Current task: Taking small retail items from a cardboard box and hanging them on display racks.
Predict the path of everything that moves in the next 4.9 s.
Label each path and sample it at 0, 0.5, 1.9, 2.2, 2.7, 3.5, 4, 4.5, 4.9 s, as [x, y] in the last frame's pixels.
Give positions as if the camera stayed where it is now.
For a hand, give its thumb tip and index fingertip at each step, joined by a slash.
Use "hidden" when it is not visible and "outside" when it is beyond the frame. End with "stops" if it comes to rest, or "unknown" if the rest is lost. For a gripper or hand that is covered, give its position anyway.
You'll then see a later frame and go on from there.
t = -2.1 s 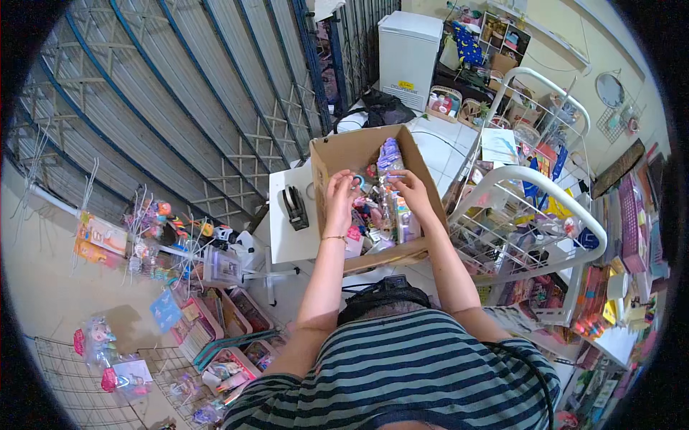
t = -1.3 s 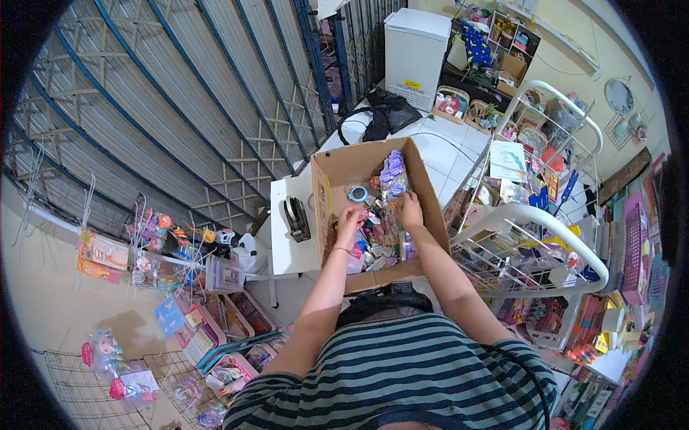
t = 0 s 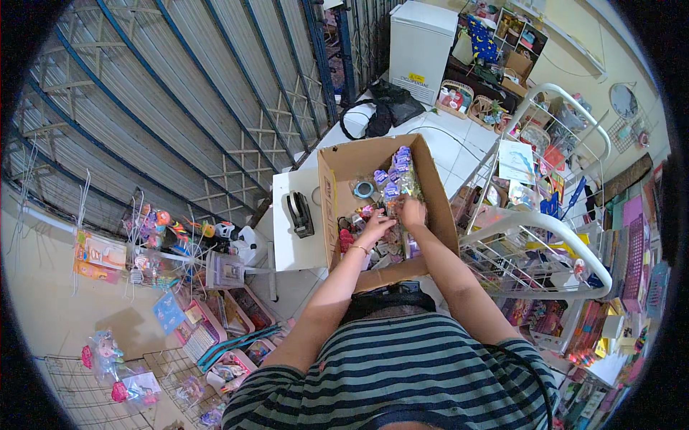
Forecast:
orange bead strap packet: [392, 209] [386, 212] [332, 203] [302, 233] [224, 280] [158, 363] outside outside outside
dark bead strap packet: hidden [404, 195] [376, 174] [334, 224] [243, 276] [156, 362] [145, 421] outside outside
left hand: [395, 221]/[383, 210] [393, 220]/[385, 209] [321, 186]/[320, 182] [288, 216]/[290, 213] [208, 266]/[209, 263] [145, 360]/[145, 357] outside outside outside
right hand: [396, 210]/[401, 197] [394, 208]/[398, 202] [375, 184]/[376, 163] [329, 206]/[326, 196] [241, 242]/[236, 237] [158, 337]/[163, 338] [144, 410]/[143, 408] outside outside

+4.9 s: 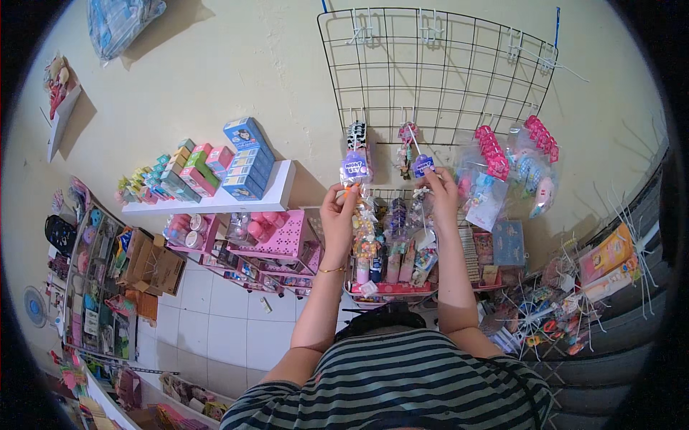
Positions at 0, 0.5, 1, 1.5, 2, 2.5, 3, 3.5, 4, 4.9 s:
orange bead strap packet: [361, 204] [368, 206] [371, 206] [387, 203] [407, 203] [417, 205] [408, 166] [407, 159] stops
dark bead strap packet: [423, 195] [424, 196] [420, 199] [409, 155] [405, 148] [405, 148] hidden hidden hidden hidden
left hand: [354, 190]/[354, 187] [365, 192]/[363, 190] [368, 192]/[366, 191] [387, 191]/[386, 189] [407, 192]/[406, 188] [418, 194]/[418, 190] [409, 186]/[409, 185] [408, 201]/[405, 201] [461, 256]/[462, 255] outside
right hand: [428, 171]/[426, 175] [431, 170]/[430, 174] [429, 174]/[427, 176] [413, 141]/[413, 145] [444, 162]/[434, 169] [429, 173]/[428, 177] [417, 143]/[417, 144] [423, 159]/[430, 152] [484, 289]/[494, 282] outside

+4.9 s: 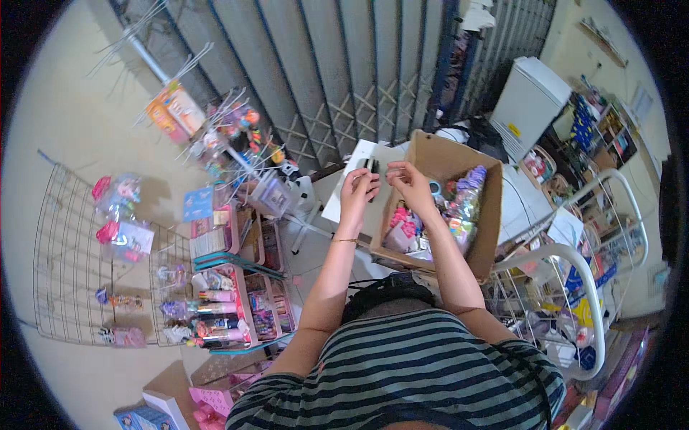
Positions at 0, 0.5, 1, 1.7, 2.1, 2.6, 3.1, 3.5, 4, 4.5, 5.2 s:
blue bead strap packet: hidden hidden hidden hidden [451, 195] [441, 196] [411, 174] [331, 185] [199, 259] [165, 319] [142, 319]
yellow bead strap packet: hidden hidden hidden [466, 200] [462, 198] [459, 196] [445, 173] [368, 167] [230, 232] [180, 290] [141, 293]
left hand: [367, 175]/[368, 171] [428, 183]/[428, 180] [446, 195]/[446, 195] [449, 207]/[446, 204] [448, 203]/[446, 203] [440, 184]/[437, 181] [410, 168]/[402, 155] [322, 170]/[323, 168] [193, 248]/[193, 244] [157, 313]/[154, 311] [138, 324]/[136, 322]
right hand: [393, 178]/[391, 167] [468, 194]/[473, 186] [459, 217]/[473, 205] [459, 212]/[478, 199] [447, 211]/[467, 193] [468, 183]/[463, 183] [445, 161]/[442, 156] [366, 151]/[362, 150] [224, 218]/[220, 211] [166, 279]/[165, 274] [124, 287]/[125, 288]

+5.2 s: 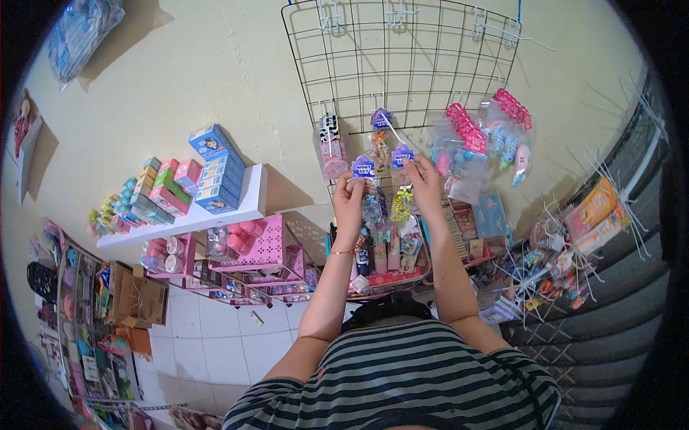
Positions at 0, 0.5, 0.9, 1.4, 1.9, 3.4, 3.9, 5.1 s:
blue bead strap packet: [370, 197] [375, 190] [374, 186] [372, 189] [390, 187] [382, 139] [386, 149] [386, 149]
yellow bead strap packet: [403, 189] [409, 188] [401, 188] [384, 143] [383, 135] hidden hidden hidden
left hand: [360, 180]/[361, 175] [363, 174]/[365, 170] [360, 166]/[365, 169] [358, 170]/[361, 172] [385, 163]/[384, 168] [383, 149]/[376, 148] [454, 193]/[451, 192] outside
right hand: [407, 162]/[404, 160] [407, 158]/[405, 160] [406, 157]/[405, 161] [387, 130]/[387, 136] [412, 151]/[410, 156] [408, 137]/[406, 139] [482, 209]/[480, 207] outside

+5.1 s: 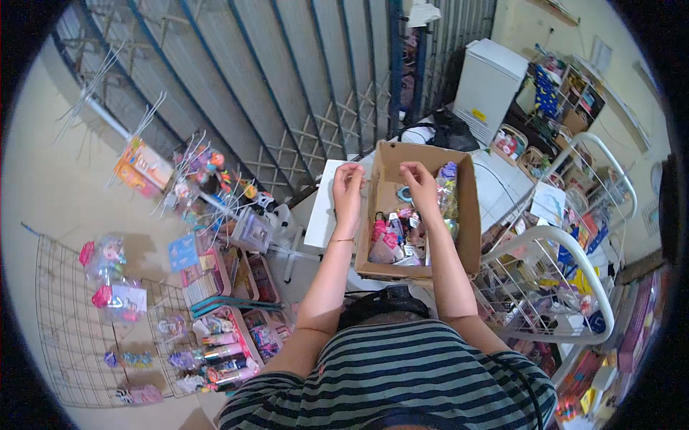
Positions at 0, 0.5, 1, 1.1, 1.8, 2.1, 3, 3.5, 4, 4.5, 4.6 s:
yellow bead strap packet with bow: hidden hidden hidden hidden [437, 188] [430, 190] [418, 187] [387, 183] [302, 207] [200, 281] [193, 291]
green bead strap packet: hidden hidden hidden hidden [448, 185] [448, 187] [452, 188] [424, 172] [336, 192] [227, 259] [220, 270]
left hand: [359, 169]/[359, 167] [424, 173]/[424, 173] [438, 192]/[434, 189] [435, 194]/[432, 189] [436, 195]/[431, 189] [437, 193]/[434, 194] [419, 177]/[421, 177] [385, 172]/[385, 167] [296, 197]/[292, 191] [185, 273]/[187, 269] [177, 285]/[180, 283]
right hand: [403, 168]/[403, 166] [445, 189]/[447, 188] [449, 203]/[456, 196] [447, 204]/[454, 195] [439, 200]/[442, 201] [439, 197]/[441, 198] [450, 189]/[458, 178] [420, 171]/[421, 162] [339, 182]/[340, 172] [225, 246]/[225, 241] [216, 255]/[214, 247]

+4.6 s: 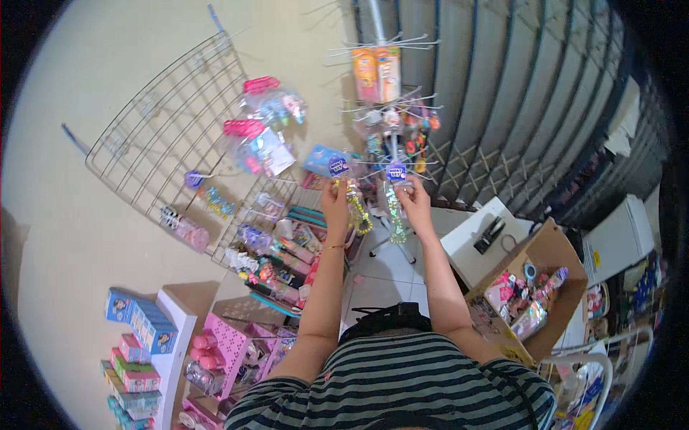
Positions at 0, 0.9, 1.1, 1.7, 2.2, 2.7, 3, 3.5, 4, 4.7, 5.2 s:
yellow bead strap packet with bow: [351, 197] [234, 234] [234, 237] [222, 229] [224, 222] [235, 203] [238, 200] [212, 197] stops
green bead strap packet: [396, 203] [260, 200] [252, 200] [244, 202] [210, 195] [203, 189] [203, 189] hidden hidden hidden hidden
left hand: [344, 181]/[344, 182] [222, 225]/[224, 227] [219, 230]/[220, 231] [211, 223]/[213, 224] [214, 217]/[215, 216] [224, 196]/[225, 198] [228, 192]/[229, 195] [217, 198]/[220, 202] [248, 225]/[242, 228] [247, 198]/[242, 194] [351, 166]/[347, 159]
right hand: [397, 190]/[399, 182] [244, 188]/[241, 187] [234, 184]/[234, 186] [225, 189]/[226, 191] [204, 184]/[209, 188] [226, 175]/[228, 180] [227, 182]/[230, 187] [207, 182]/[210, 185] [214, 181]/[214, 180] [295, 168]/[294, 163] [413, 172]/[416, 163]

